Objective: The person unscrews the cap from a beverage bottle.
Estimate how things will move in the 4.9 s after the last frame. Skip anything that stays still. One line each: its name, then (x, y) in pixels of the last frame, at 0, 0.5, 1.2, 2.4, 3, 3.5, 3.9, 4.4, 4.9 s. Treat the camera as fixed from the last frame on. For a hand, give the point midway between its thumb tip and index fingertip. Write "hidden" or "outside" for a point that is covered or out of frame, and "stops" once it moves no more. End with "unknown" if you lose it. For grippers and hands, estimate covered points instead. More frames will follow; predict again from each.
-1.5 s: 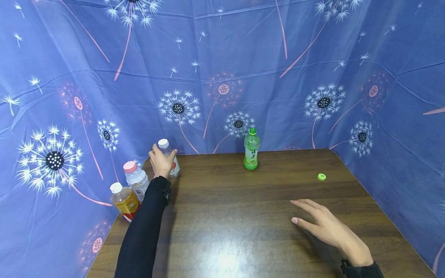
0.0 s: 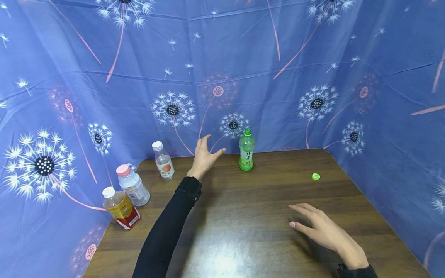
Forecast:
green tea bottle: (246, 151) (246, 151) (246, 151) (239, 156) (232, 171) (232, 183) (229, 198) (229, 212) (231, 217)
left hand: (218, 142) (240, 144) (247, 140) (240, 144) (236, 161) (236, 174) (233, 189) (233, 204) (236, 210)
right hand: (293, 218) (293, 219) (292, 219) (294, 216) (294, 211) (299, 198) (301, 184) (305, 171) (312, 173)

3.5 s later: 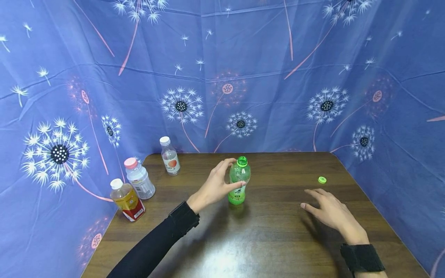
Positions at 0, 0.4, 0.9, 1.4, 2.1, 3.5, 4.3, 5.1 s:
green tea bottle: (239, 181) (236, 196) (236, 209) (237, 215) stops
light green bottle cap: (322, 180) (322, 180) (322, 180) (322, 180) (319, 179) (310, 169) (272, 165) (238, 184)
left hand: (243, 173) (240, 187) (240, 202) (242, 208) stops
right hand: (306, 200) (308, 186) (312, 173) (319, 176) (325, 183) (309, 167) (274, 163) (241, 186)

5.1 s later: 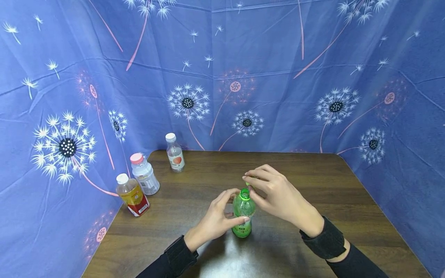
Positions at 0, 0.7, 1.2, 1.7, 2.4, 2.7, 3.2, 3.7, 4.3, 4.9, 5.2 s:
light green bottle cap: (249, 185) (245, 193) stops
right hand: (248, 186) (242, 197) (240, 196) (247, 200) (242, 199) (239, 199) (245, 202) (240, 199) (246, 202) (241, 201) (240, 199)

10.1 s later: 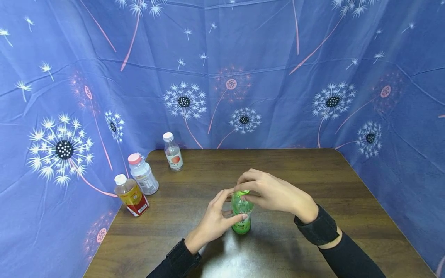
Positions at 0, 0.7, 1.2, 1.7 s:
green tea bottle: (242, 212) (219, 193) (195, 173) (179, 164)
light green bottle cap: (244, 191) (214, 169) (188, 154) (173, 145)
left hand: (245, 205) (217, 183) (191, 164) (174, 156)
right hand: (239, 197) (253, 189) (271, 191) (283, 195)

